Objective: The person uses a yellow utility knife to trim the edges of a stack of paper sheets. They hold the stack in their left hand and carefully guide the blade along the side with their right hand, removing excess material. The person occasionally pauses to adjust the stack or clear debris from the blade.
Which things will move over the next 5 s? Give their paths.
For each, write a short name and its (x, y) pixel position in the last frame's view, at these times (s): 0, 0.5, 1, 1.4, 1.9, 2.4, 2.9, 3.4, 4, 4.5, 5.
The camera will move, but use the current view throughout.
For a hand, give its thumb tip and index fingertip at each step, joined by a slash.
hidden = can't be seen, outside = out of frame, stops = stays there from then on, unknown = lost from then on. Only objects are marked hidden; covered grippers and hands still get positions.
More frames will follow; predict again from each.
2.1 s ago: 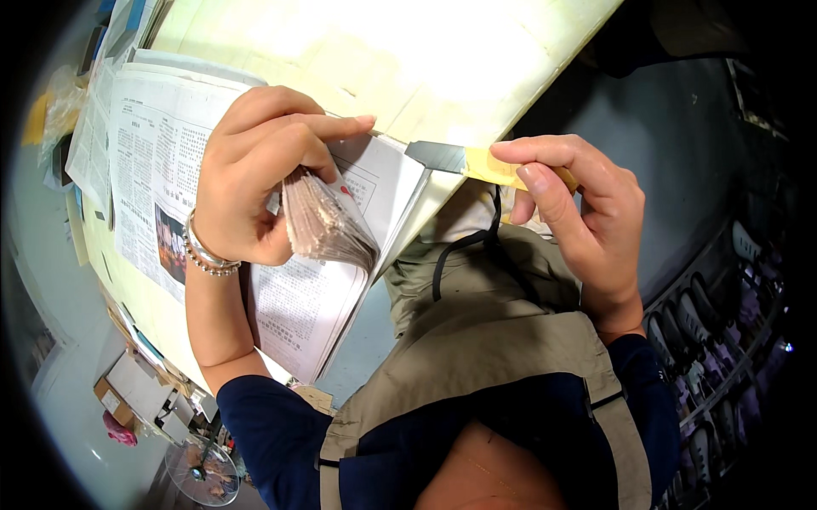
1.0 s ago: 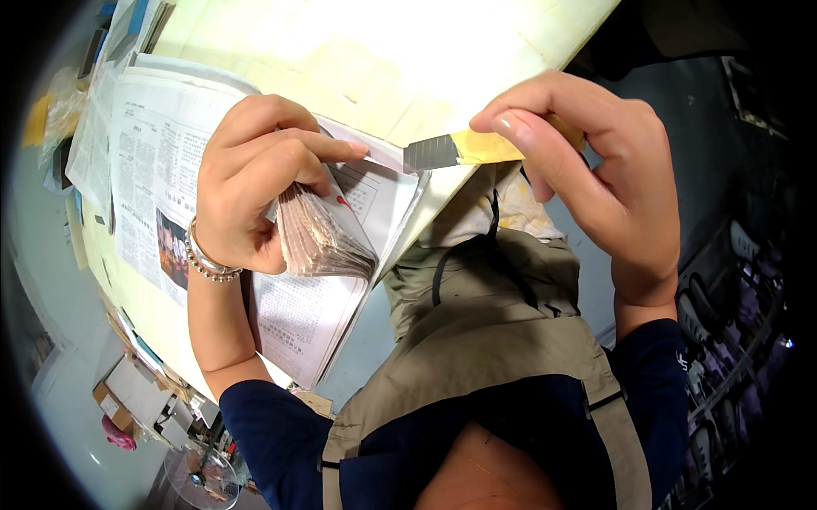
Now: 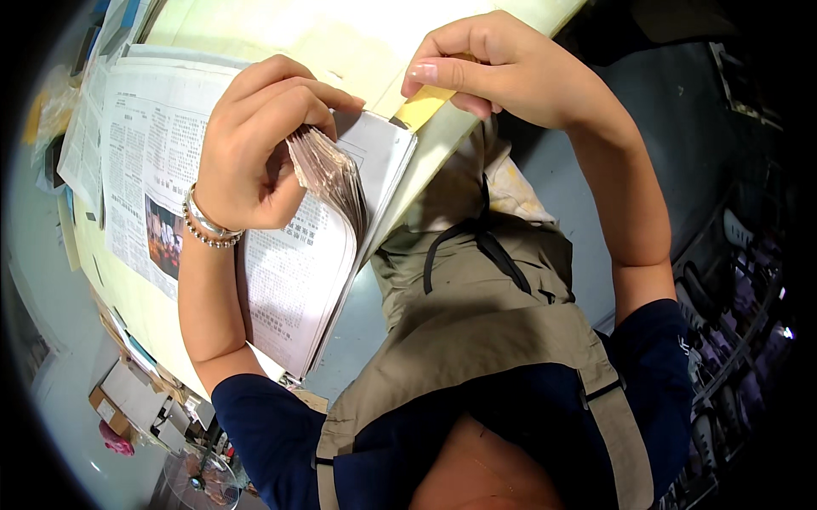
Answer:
yellow utility knife: (423, 106) (424, 151) (343, 337) (373, 320) (514, 139) (480, 128) (479, 131) (493, 137) (491, 136) (487, 136) (476, 154)
stack of newspaper sheets: (296, 236) (292, 245) (277, 269) (292, 247) (291, 244) (294, 238) (294, 244) (292, 247) stops
left hand: (301, 159)/(314, 134) (315, 177)/(307, 130) (285, 110)/(271, 107) (328, 136)/(313, 117) (297, 181)/(295, 145) (324, 196)/(291, 153) (306, 169)/(295, 160) (308, 179)/(296, 162) (306, 177)/(295, 163) (303, 175)/(293, 164) (299, 175)/(294, 169)
right hand: (417, 72)/(412, 91) (420, 124)/(412, 139) (340, 350)/(341, 338) (374, 327)/(370, 321) (540, 145)/(520, 132) (508, 124)/(490, 116) (506, 129)/(487, 117) (526, 131)/(507, 122) (526, 132)/(507, 126) (518, 132)/(501, 122) (508, 165)/(496, 141)

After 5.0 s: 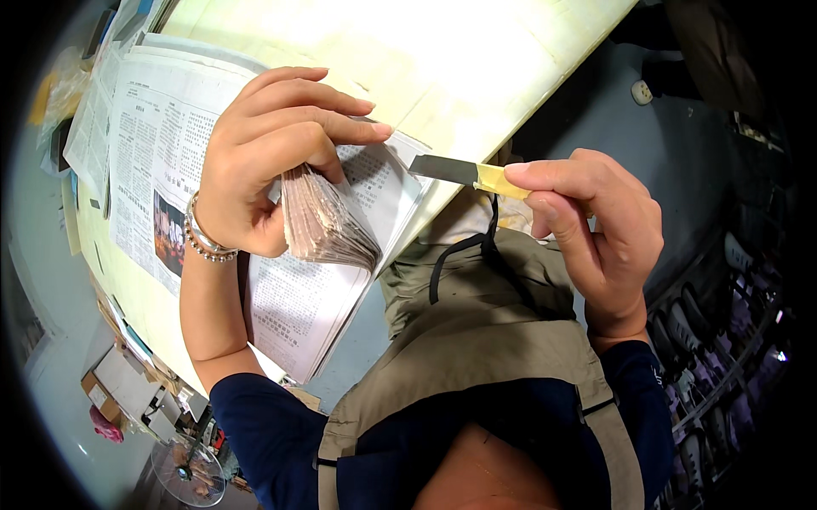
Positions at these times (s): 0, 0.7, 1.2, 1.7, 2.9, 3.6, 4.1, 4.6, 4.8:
yellow utility knife: (498, 180) (499, 172) (495, 170) (495, 166) (414, 100) (411, 109) (421, 97) (502, 135) (495, 135)
left hand: (317, 185)/(313, 179) (351, 207)/(310, 178) (316, 187)/(312, 178) (317, 188)/(317, 174) (332, 193)/(311, 170) (335, 203)/(314, 171) (332, 190)/(325, 164) (333, 181)/(326, 166) (335, 181)/(329, 166)
right hand: (528, 193)/(519, 169) (521, 190)/(519, 167) (518, 181)/(514, 162) (518, 179)/(513, 159) (400, 160)/(408, 147) (391, 163)/(410, 161) (408, 145)/(421, 141) (555, 121)/(522, 110) (541, 121)/(509, 114)

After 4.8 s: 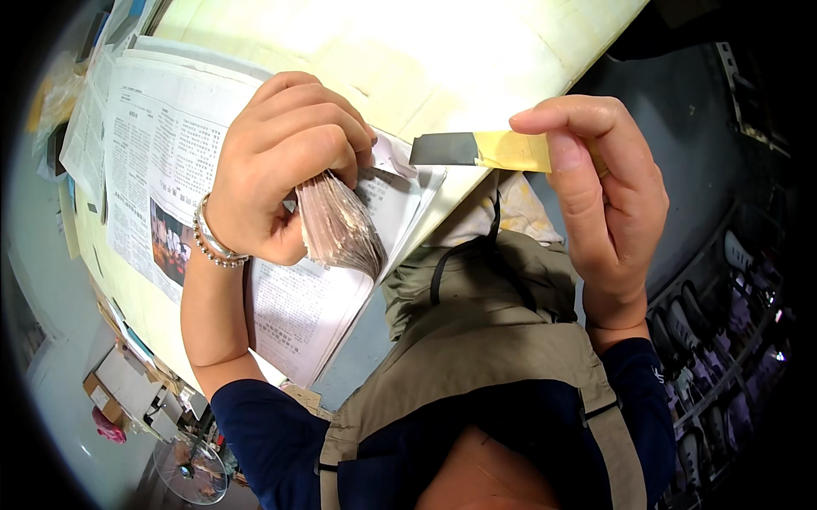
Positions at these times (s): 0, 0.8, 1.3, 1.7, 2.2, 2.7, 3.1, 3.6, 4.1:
yellow utility knife: (508, 150) (492, 148) (500, 146) (507, 140) (433, 116) (427, 110) (422, 117) (415, 99) (408, 99)
left hand: (338, 193)/(331, 178) (356, 203)/(326, 178) (358, 206)/(327, 181) (360, 205)/(328, 180) (325, 197)/(335, 172) (339, 209)/(331, 174) (327, 201)/(333, 172) stops
right hand: (556, 137)/(522, 128) (541, 128)/(507, 123) (551, 130)/(519, 124) (564, 121)/(526, 115) (422, 180)/(432, 166) (414, 172)/(427, 166) (404, 172)/(426, 169) (391, 153)/(419, 148) (400, 159)/(415, 153)

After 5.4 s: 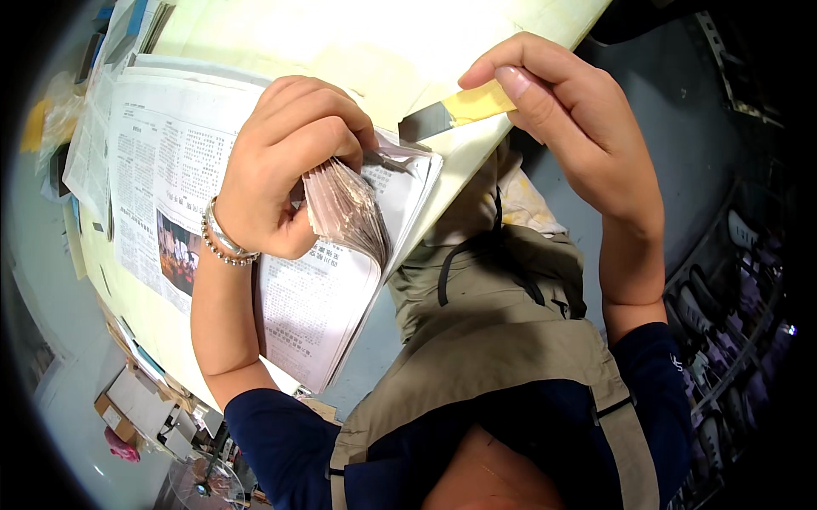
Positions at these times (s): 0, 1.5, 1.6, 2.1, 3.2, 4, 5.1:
yellow utility knife: (475, 103) (447, 114) (444, 122) (452, 143) (367, 363) (513, 156) (500, 152)
left hand: (336, 198)/(339, 168) (340, 193)/(344, 162) (340, 191)/(344, 161) (330, 189)/(341, 158) (346, 155)/(328, 131) (308, 188)/(336, 155) (353, 219)/(316, 189)
right hand: (508, 75)/(469, 81) (450, 80)/(438, 106) (434, 89)/(429, 117) (450, 114)/(433, 138) (362, 364)/(362, 359) (545, 161)/(525, 145) (540, 158)/(510, 144)

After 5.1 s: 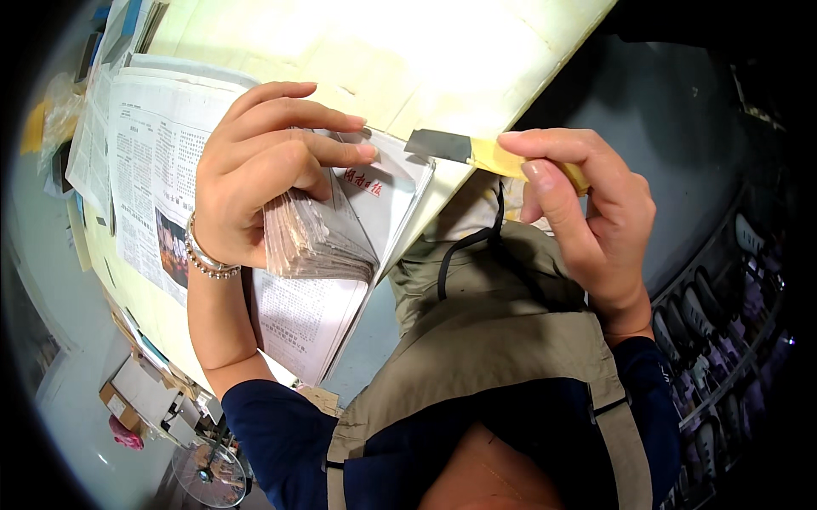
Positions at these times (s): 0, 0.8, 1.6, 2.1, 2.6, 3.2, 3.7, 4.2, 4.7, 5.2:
yellow utility knife: (495, 157) (486, 161) (486, 163) (488, 165) (489, 168) (443, 133) (431, 196) (350, 371) (507, 213) (507, 163)
stack of newspaper sheets: (305, 264) (303, 266) (303, 268) hidden hidden (309, 261) (302, 276) (291, 295) (307, 265) (313, 258)
right hand: (538, 164)/(506, 148) (528, 152)/(490, 144) (528, 153)/(494, 144) (529, 155)/(495, 147) (526, 159)/(493, 152) (444, 105)/(431, 125) (435, 179)/(426, 187) (347, 378)/(342, 367) (529, 217)/(509, 200) (535, 166)/(512, 151)

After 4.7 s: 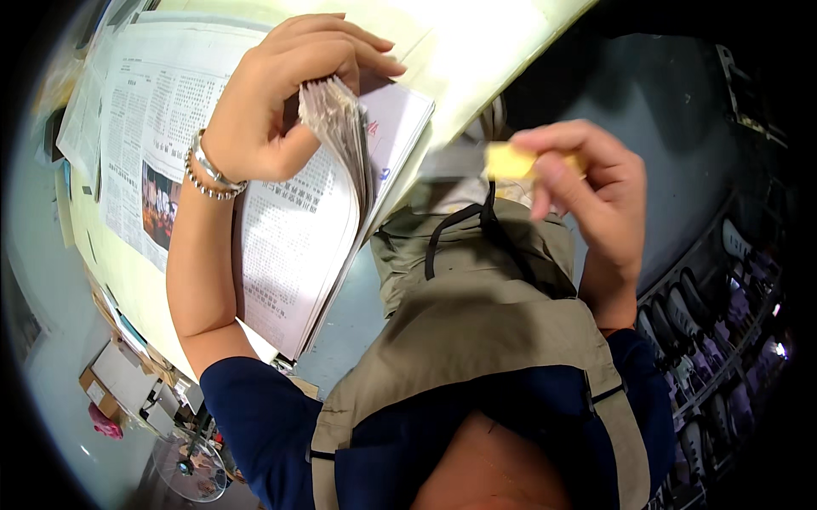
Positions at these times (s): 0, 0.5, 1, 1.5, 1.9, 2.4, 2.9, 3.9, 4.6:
yellow utility knife: (507, 161) (506, 110) (514, 101) (504, 108) (482, 128) (467, 140) (467, 141) (464, 139) (475, 122)
left hand: (340, 140)/(322, 107) (351, 189)/(316, 121) (310, 144)/(349, 102) (315, 146)/(357, 110) (323, 157)/(362, 105) (312, 158)/(360, 104) (310, 159)/(358, 106) (303, 159)/(356, 109) (305, 147)/(357, 114)
right hand: (529, 165)/(508, 148) (534, 114)/(512, 100) (541, 104)/(525, 88) (529, 112)/(513, 93) (522, 129)/(496, 110) (503, 140)/(476, 126) (501, 142)/(475, 127) (495, 141)/(472, 123) (511, 123)/(485, 108)

